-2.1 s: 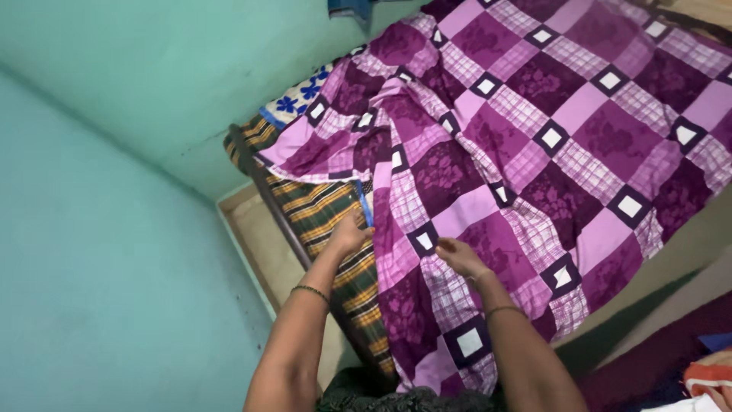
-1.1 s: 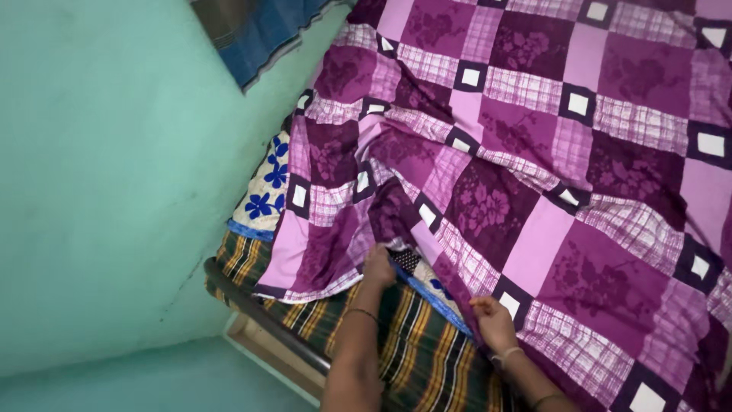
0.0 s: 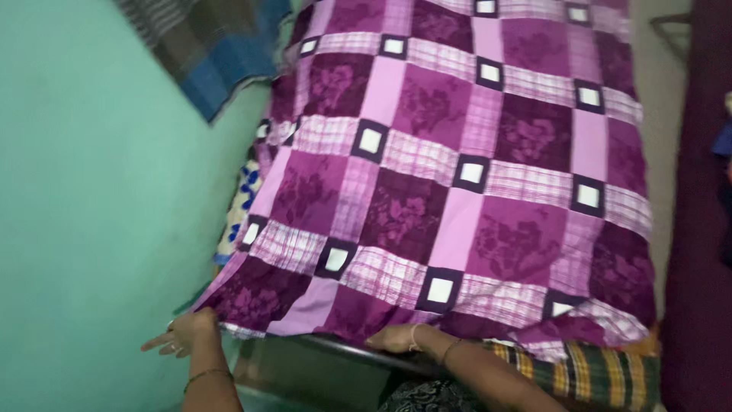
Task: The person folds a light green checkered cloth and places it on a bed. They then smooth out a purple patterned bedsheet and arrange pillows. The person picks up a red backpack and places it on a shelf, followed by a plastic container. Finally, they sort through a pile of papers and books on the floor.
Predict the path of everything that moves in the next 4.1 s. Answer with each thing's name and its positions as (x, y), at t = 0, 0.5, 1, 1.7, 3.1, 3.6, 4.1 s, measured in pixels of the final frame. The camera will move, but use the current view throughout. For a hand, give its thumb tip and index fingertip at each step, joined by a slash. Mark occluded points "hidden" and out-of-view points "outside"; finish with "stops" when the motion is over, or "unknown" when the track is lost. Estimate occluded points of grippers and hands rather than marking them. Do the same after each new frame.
purple patterned bedsheet: (457, 149) (436, 167) (436, 172) (452, 169) (390, 157) (401, 153) (383, 166)
left hand: (209, 310)/(176, 334) (432, 358)/(434, 318) (401, 341)/(414, 333) (433, 363)/(438, 357) (266, 267)/(255, 256) (307, 249)/(305, 246) (167, 335)/(171, 320)
right hand: (365, 343)/(364, 341) (559, 336)/(549, 310) (569, 357)/(573, 323) outside (312, 266)/(293, 247) (290, 280)/(280, 238) (283, 329)/(276, 293)

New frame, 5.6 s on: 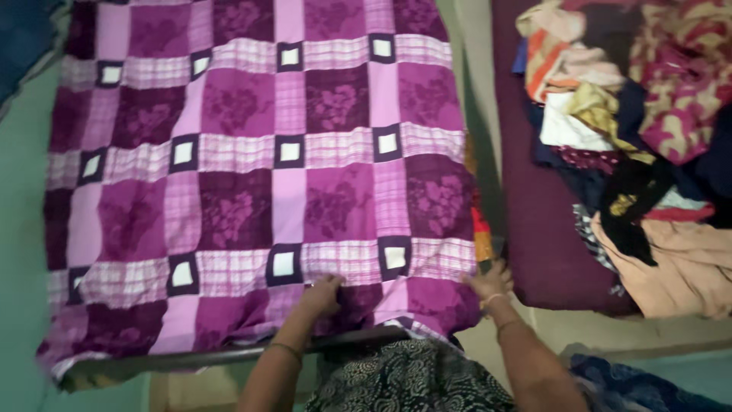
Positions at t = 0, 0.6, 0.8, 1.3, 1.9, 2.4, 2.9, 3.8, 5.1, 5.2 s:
purple patterned bedsheet: (263, 149) (279, 120) outside stops
left hand: (335, 308)/(342, 280) (345, 322)/(361, 296) (352, 285)/(366, 269) (456, 228)/(465, 210) (585, 253)/(593, 227) (646, 178)/(680, 154) (647, 157)/(676, 136) (689, 121)/outside outside outside
right hand: (459, 275)/(503, 255) (544, 307)/(546, 300) (509, 267)/(524, 243) (519, 217)/(512, 194) (634, 216)/(631, 198) (702, 169)/(727, 146) (695, 149)/(722, 142) (718, 135)/outside outside outside

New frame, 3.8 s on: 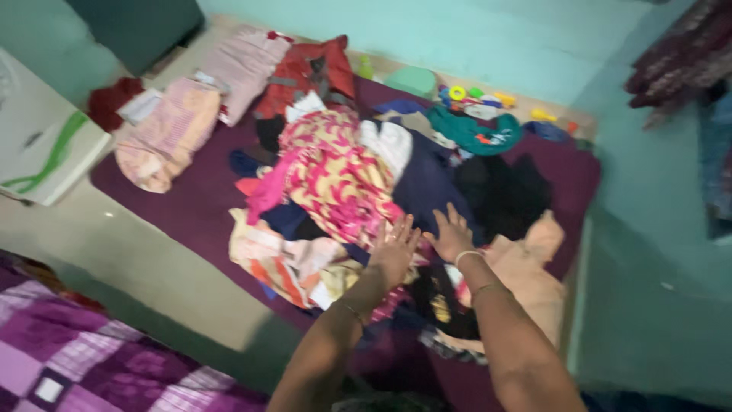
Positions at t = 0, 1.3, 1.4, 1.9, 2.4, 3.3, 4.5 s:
left hand: (403, 259)/(415, 229) (210, 173)/(226, 146) (199, 175)/(217, 152) (130, 143)/(147, 121) (67, 123)/(81, 106) (105, 80)/(128, 64) (197, 112)/(207, 123)
right hand: (425, 237)/(436, 211) (250, 145)/(276, 131) (241, 137)/(267, 126) (188, 118)/(212, 114) (162, 102)/(189, 101) (186, 110)/(204, 119) (157, 136)/(174, 151)

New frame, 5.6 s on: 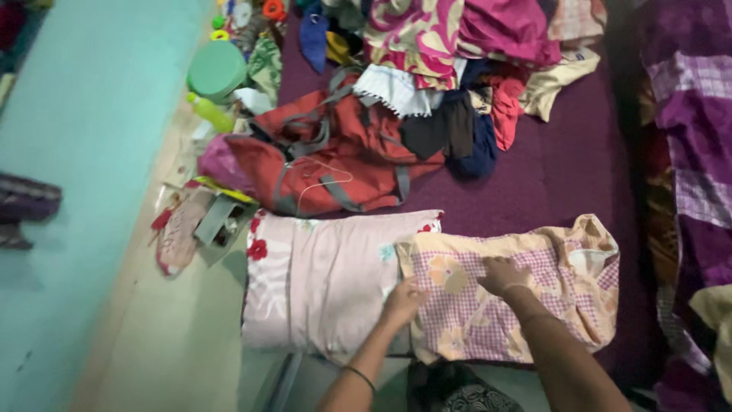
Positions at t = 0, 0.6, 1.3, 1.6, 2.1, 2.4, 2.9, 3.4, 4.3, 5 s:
pink checkered pillow with orange flowers: (509, 295) (509, 295) (504, 293) (522, 296) (536, 292) stops
left hand: (429, 295)/(419, 280) (378, 309)/(366, 295) (451, 294)/(435, 287) (462, 311)/(441, 301) (377, 323)/(357, 307) (300, 332)/(285, 317) (218, 342)/(200, 314) (183, 267)/(196, 242) (78, 225)/(93, 208) (146, 189)/(161, 160)
right hand: (479, 279)/(485, 260) (511, 302)/(525, 278) (579, 313)/(585, 311) (615, 352)/(642, 319) (449, 259)/(456, 244) (375, 248)/(381, 233) (307, 233)/(317, 220) (285, 202)/(293, 206) (257, 196)/(273, 195) (257, 184)/(286, 168)

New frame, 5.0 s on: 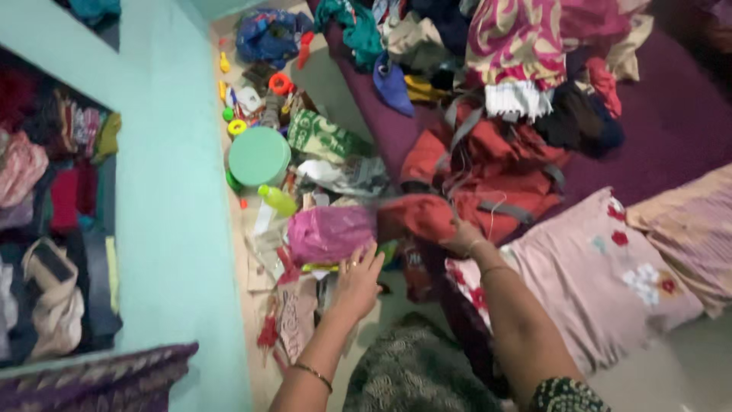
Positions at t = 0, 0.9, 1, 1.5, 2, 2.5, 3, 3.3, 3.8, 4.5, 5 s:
red and grey backpack: (480, 177) (474, 169) (455, 171) (442, 205) (404, 213) (388, 223) (293, 237) (267, 278) (173, 405) outside outside
left hand: (379, 291)/(380, 255) (415, 214)/(389, 211) (402, 194)/(388, 200) (406, 233)/(405, 228) (379, 290)/(375, 284) (338, 309)/(333, 304) (310, 342)/(256, 320) (207, 325)/(161, 329) outside outside outside
right hand: (437, 242)/(449, 216) (440, 208)/(439, 207) (424, 215)/(427, 212) (431, 230)/(421, 229) (425, 239)/(435, 214) (408, 220)/(411, 208) (319, 252)/(303, 227) (312, 299)/(290, 268) (187, 298)/(156, 285) outside unknown

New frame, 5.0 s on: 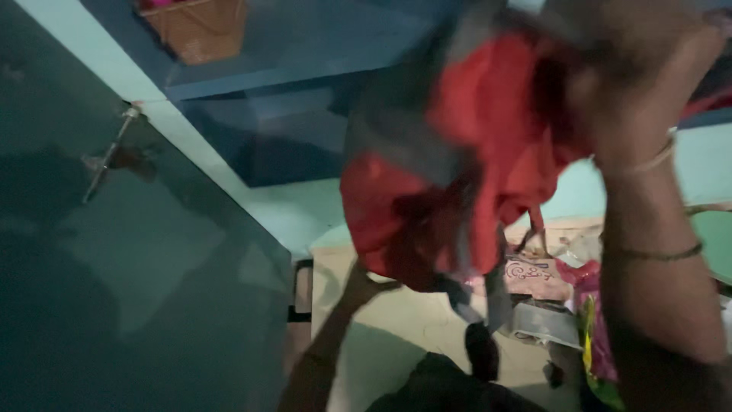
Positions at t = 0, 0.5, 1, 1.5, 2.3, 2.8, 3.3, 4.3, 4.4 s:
red and grey backpack: (457, 160) (412, 119) (360, 109) outside outside outside outside outside outside
left hand: (399, 281)/(377, 237) (359, 202)/(355, 196) (277, 110)/(269, 110) outside (387, 10)/outside outside outside outside outside
right hand: (541, 77)/(518, 51) (491, 47)/(481, 29) (414, 172)/(428, 147) (393, 92)/(379, 83) (418, 2)/(412, 5) (406, 14)/(404, 10) (344, 118)/(365, 99) outside outside

